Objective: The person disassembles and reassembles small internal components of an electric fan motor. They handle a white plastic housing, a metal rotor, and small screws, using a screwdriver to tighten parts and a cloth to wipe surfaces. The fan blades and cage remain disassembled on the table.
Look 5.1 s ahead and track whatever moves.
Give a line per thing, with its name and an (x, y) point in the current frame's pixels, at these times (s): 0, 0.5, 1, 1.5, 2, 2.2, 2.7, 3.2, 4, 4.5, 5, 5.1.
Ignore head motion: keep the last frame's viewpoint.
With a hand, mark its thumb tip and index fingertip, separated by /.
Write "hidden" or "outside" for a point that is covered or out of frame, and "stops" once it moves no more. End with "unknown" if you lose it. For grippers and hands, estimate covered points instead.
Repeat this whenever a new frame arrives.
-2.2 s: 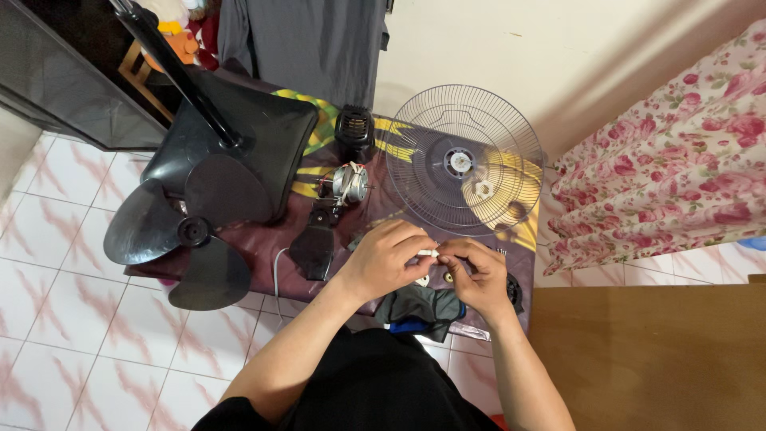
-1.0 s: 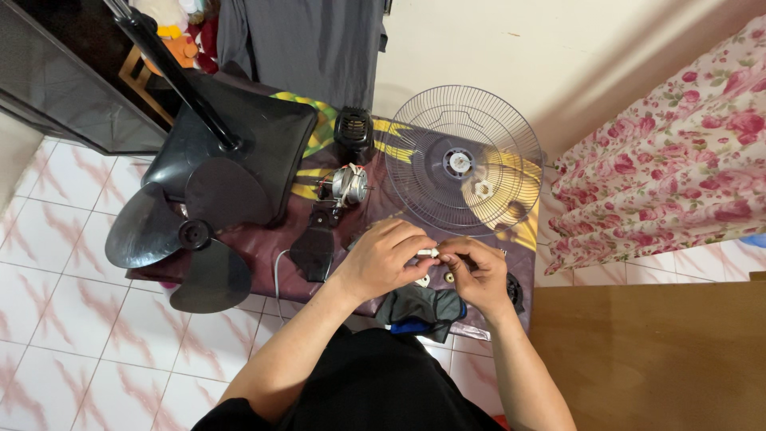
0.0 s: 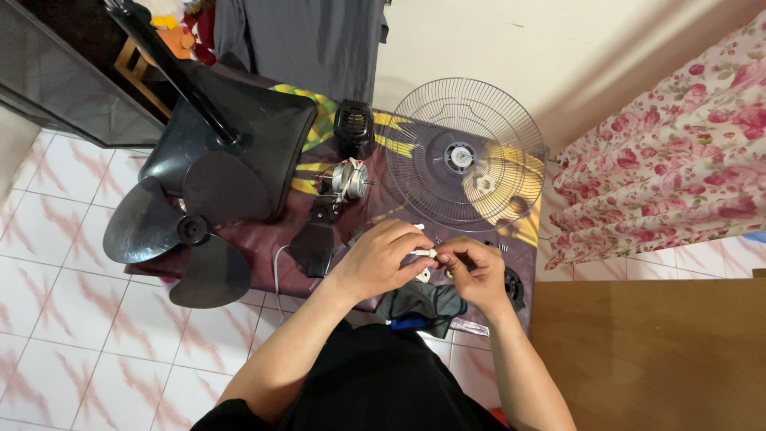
white plastic shaft pin: (425, 253) (421, 252) (420, 253) (422, 256) (453, 261) (463, 263) (469, 259) (467, 257) (468, 248) stops
left hand: (432, 267)/(427, 246) (427, 265)/(421, 246) (427, 265)/(421, 244) (411, 261)/(406, 225) (408, 293)/(407, 280) (406, 290)/(404, 288) (446, 273)/(442, 256) (466, 257)/(466, 252) (459, 247)/(460, 243) (457, 245)/(455, 246) stops
right hand: (440, 253)/(437, 250) (438, 254)/(434, 251) (436, 254)/(431, 252) (439, 256)/(436, 255) (466, 266)/(465, 263) (476, 268)/(475, 266) (481, 264)/(482, 262) (477, 262)/(480, 258) (478, 255)/(481, 250) (476, 255)/(477, 251) stops

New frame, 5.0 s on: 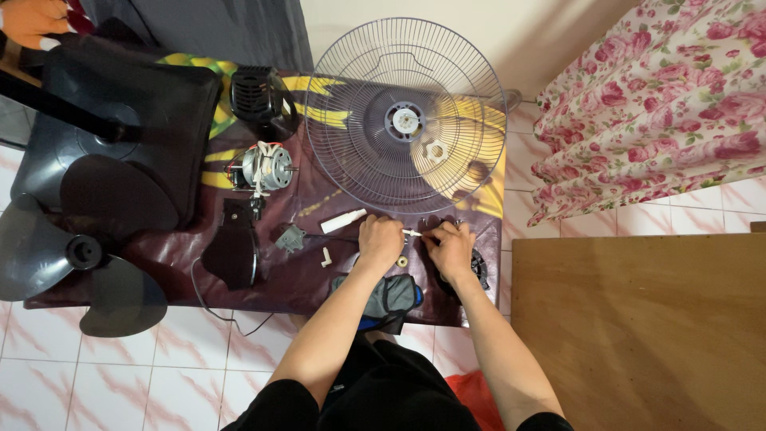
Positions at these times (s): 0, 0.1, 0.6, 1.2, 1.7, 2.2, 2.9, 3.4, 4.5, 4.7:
grey and blue cloth: (385, 300) (385, 300) (385, 300) (385, 300) (378, 300) (363, 296) (378, 300) (367, 299) (360, 301) (322, 327)
left hand: (400, 230)/(401, 229) (400, 230)/(400, 228) (400, 230)/(399, 228) (388, 244)/(385, 233) (367, 292)/(367, 287) (294, 261)/(277, 248) (292, 250)/(274, 248) (290, 248)/(274, 239) (268, 248)/(259, 220) (267, 266)/(258, 236)
right hand: (424, 239)/(425, 236) (425, 238)/(425, 236) (425, 240)/(427, 235) (429, 241)/(435, 235) (388, 272)/(392, 271) (363, 282)/(369, 274) (320, 264)/(333, 257) (326, 279)/(340, 261) (341, 309)/(359, 280) (292, 304)/(322, 254)

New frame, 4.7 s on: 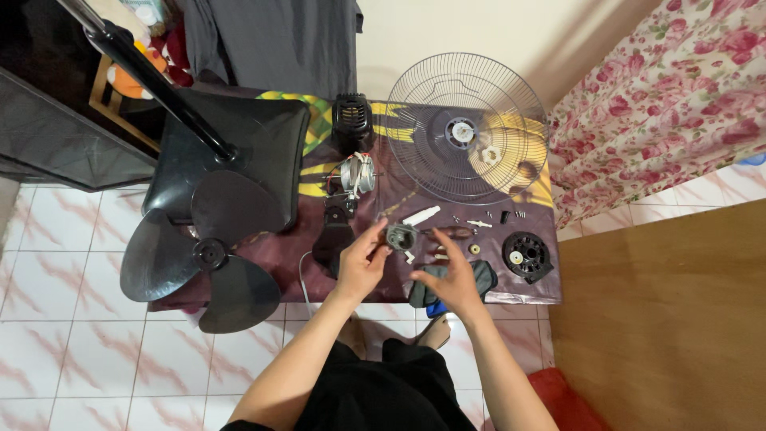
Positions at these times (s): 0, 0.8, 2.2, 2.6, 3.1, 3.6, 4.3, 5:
grey gearbox housing: (400, 237) (408, 248) (384, 252) stops
grey and blue cloth: (452, 285) (452, 285) (452, 291) (462, 291) (474, 293) (482, 298) (490, 291) (504, 293)
left hand: (388, 247)/(383, 220) (415, 268)/(409, 230) (396, 266)/(373, 243) (423, 287)/(426, 282) (421, 289)/(423, 281) (441, 269)/(438, 261) (457, 251)/(454, 248) (457, 257)/(454, 241)
right hand: (412, 277)/(434, 233) (420, 269)/(439, 228) (443, 287)/(447, 282) (445, 287)/(446, 281) (454, 286)/(453, 282) (478, 285)/(481, 273) (477, 288)/(481, 282) (475, 281)/(477, 276)

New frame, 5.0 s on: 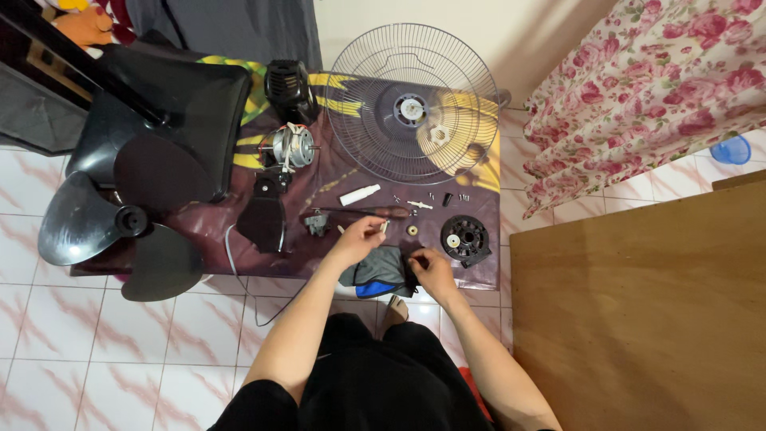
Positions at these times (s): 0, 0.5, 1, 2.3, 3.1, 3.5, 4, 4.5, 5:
grey gearbox housing: (316, 223) (316, 223) (316, 223) (384, 237) (399, 246) (406, 231) (387, 222) (387, 225) (392, 229)
white plastic gear: (452, 241) (452, 241) (452, 241) (452, 241) (458, 229) (456, 225) (406, 230) (395, 232) (395, 233)
left hand: (388, 234)/(388, 218) (386, 233)/(383, 221) (335, 235)/(312, 227) (391, 251)/(378, 221) (407, 262)/(396, 229) (411, 249)/(401, 212) (393, 239)/(374, 206) (389, 242)/(373, 211) (396, 246)/(376, 217)
right hand: (410, 260)/(413, 255) (421, 259)/(425, 255) (432, 255)/(435, 251) (451, 247)/(458, 232) (455, 235)/(462, 228) (466, 234)/(461, 212) (401, 242)/(417, 226) (391, 241)/(404, 229) (399, 249)/(406, 238)

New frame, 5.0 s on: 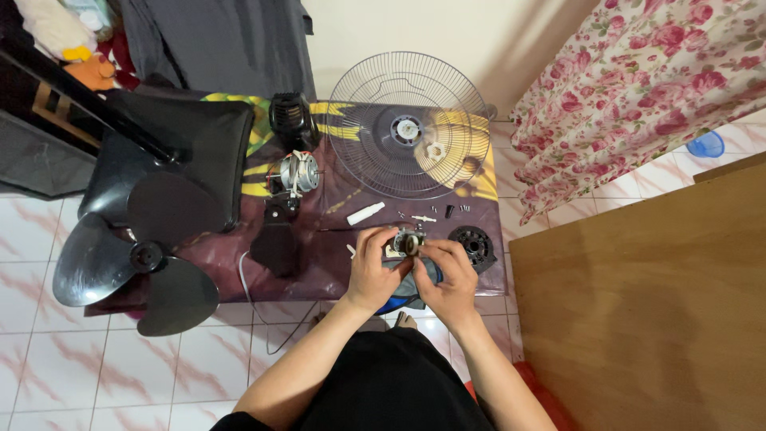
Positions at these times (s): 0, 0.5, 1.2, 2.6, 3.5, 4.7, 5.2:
grey gearbox housing: (408, 242) (405, 243) (398, 238) (371, 248) (382, 246) (403, 232) (394, 239)
white plastic gear: (412, 244) (406, 244) (398, 240) (371, 252) (381, 249) (400, 235) (392, 245)
small beige gear: (421, 245) (421, 245) (421, 245) (421, 245) (420, 240) (430, 236) (443, 230)
left hand: (412, 258)/(393, 231) (412, 258)/(392, 231) (406, 253)/(381, 228) (381, 265)/(362, 235) (392, 259)/(373, 233) (409, 247)/(391, 219) (406, 260)/(395, 216)
right hand: (417, 259)/(423, 248) (417, 258)/(419, 249) (431, 275)/(430, 247) (400, 282)/(405, 280) (419, 245)/(426, 242) (446, 238)/(435, 240) (456, 231)/(449, 234)

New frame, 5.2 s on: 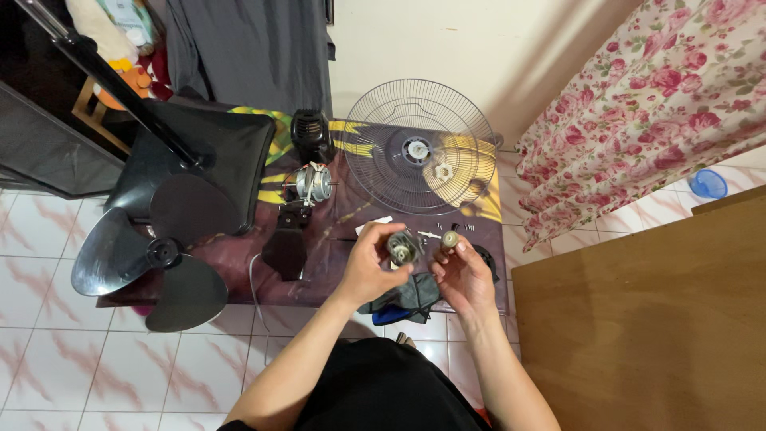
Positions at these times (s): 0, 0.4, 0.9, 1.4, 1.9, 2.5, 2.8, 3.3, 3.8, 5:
grey gearbox housing: (402, 247) (420, 275) (415, 261) (408, 249) (407, 248) (406, 247) (404, 249) (398, 246) (378, 233) (388, 248)
white plastic gear: (400, 253) (415, 280) (413, 266) hidden hidden hidden hidden hidden (382, 237) (392, 250)
small beige gear: (450, 239) (450, 234) (452, 226) (405, 243) (397, 239) (394, 234) (389, 234) (387, 235) (366, 224) (389, 221)
left hand: (412, 267)/(404, 226) (414, 301)/(433, 258) (416, 286)/(423, 242) (416, 263)/(399, 232) (416, 261)/(399, 234) (417, 263)/(396, 231) (415, 265)/(397, 233) (416, 262)/(393, 230) (394, 247)/(370, 222) (398, 261)/(378, 237)
right hand: (461, 244)/(454, 246) (464, 239)/(453, 236) (466, 233)/(459, 229) (412, 260)/(419, 248) (407, 258)/(410, 248) (406, 257)/(408, 245) (402, 256)/(403, 244) (410, 253)/(410, 243) (400, 301)/(394, 285) (408, 292)/(408, 292)

